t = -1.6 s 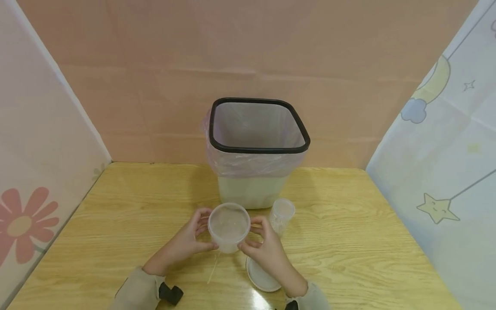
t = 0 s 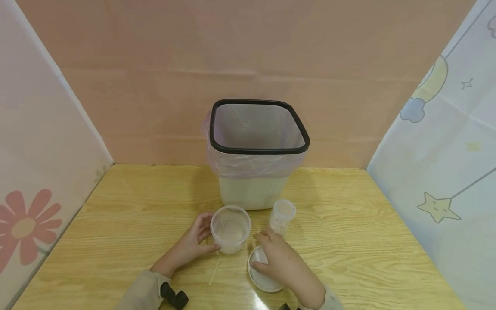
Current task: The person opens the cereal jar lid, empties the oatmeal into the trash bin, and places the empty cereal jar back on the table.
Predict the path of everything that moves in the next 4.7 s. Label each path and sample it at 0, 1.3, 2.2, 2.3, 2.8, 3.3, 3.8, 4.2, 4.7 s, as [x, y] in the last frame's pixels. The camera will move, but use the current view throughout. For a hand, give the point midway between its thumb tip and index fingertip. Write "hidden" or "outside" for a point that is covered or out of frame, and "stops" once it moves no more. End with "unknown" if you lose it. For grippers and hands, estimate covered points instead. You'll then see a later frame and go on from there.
wide translucent plastic tub: [231, 230] [231, 230] [229, 229] [229, 231] [229, 230] [230, 230] [226, 232] [225, 238] [226, 240]
white round screw lid: [266, 270] [264, 253] [255, 233] [252, 232] [246, 225] [244, 224] [243, 223] [240, 223] [237, 222]
right hand: [256, 254] [259, 258] [252, 234] [250, 233] [248, 225] [245, 229] [243, 233] [244, 237] [239, 236]

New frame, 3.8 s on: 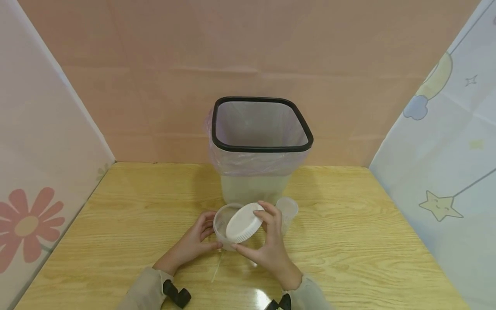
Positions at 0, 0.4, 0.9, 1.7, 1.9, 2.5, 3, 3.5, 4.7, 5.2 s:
wide translucent plastic tub: [228, 231] [227, 237] [228, 239] [233, 242] stops
white round screw lid: [246, 222] [243, 222] [239, 221] [234, 220] stops
right hand: [245, 232] [246, 236] [241, 235] [237, 229] [245, 221] [245, 224] [250, 220] [249, 223] [252, 220] [250, 225]

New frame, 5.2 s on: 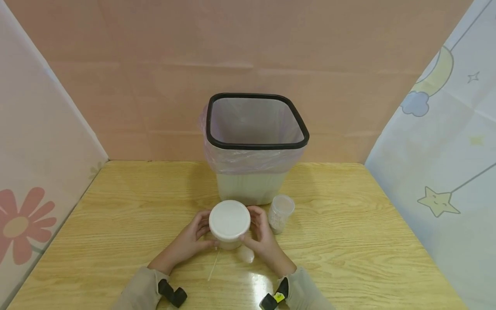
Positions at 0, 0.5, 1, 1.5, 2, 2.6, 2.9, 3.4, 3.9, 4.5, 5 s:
wide translucent plastic tub: [229, 243] [229, 243] [228, 243] [228, 244] [228, 243] [213, 236] [203, 231] [199, 221] stops
white round screw lid: [229, 220] [229, 220] [229, 220] [229, 220] [228, 220] [213, 213] [202, 208] [198, 202] stops
left hand: [220, 230] [219, 230] [219, 230] [219, 230] [219, 230] [204, 219] [195, 213] [186, 207] [204, 207] [256, 210] [281, 213]
right hand: [246, 223] [246, 218] [244, 225] [245, 222] [243, 225] [228, 222] [220, 217] [218, 215] [249, 213] [290, 199] [286, 203]

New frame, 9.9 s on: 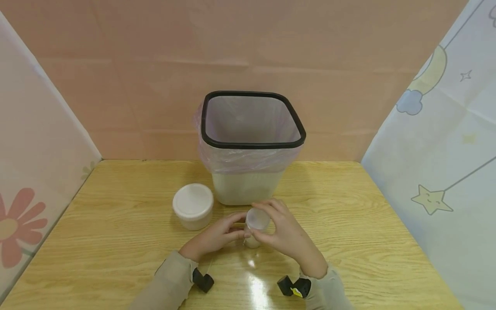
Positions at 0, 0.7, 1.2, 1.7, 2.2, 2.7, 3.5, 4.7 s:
small clear jar lid: [258, 219] [257, 219] [258, 218] [261, 217] [288, 204] [283, 221] [276, 229] [275, 234]
right hand: [254, 221] [254, 223] [254, 222] [259, 220] [285, 199] [284, 212] [278, 221] [275, 221]

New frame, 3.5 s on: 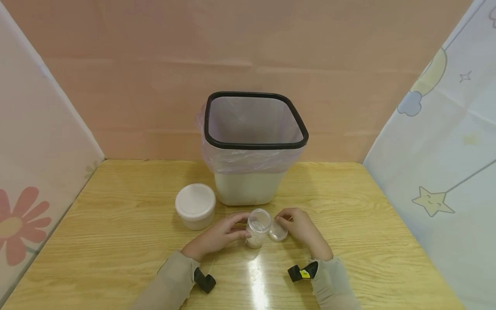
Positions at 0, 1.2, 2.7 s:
clear cereal jar with oatmeal: [257, 228] [257, 229] [269, 203]
left hand: [257, 227] [257, 226] [265, 196]
right hand: [280, 222] [276, 222] [279, 207]

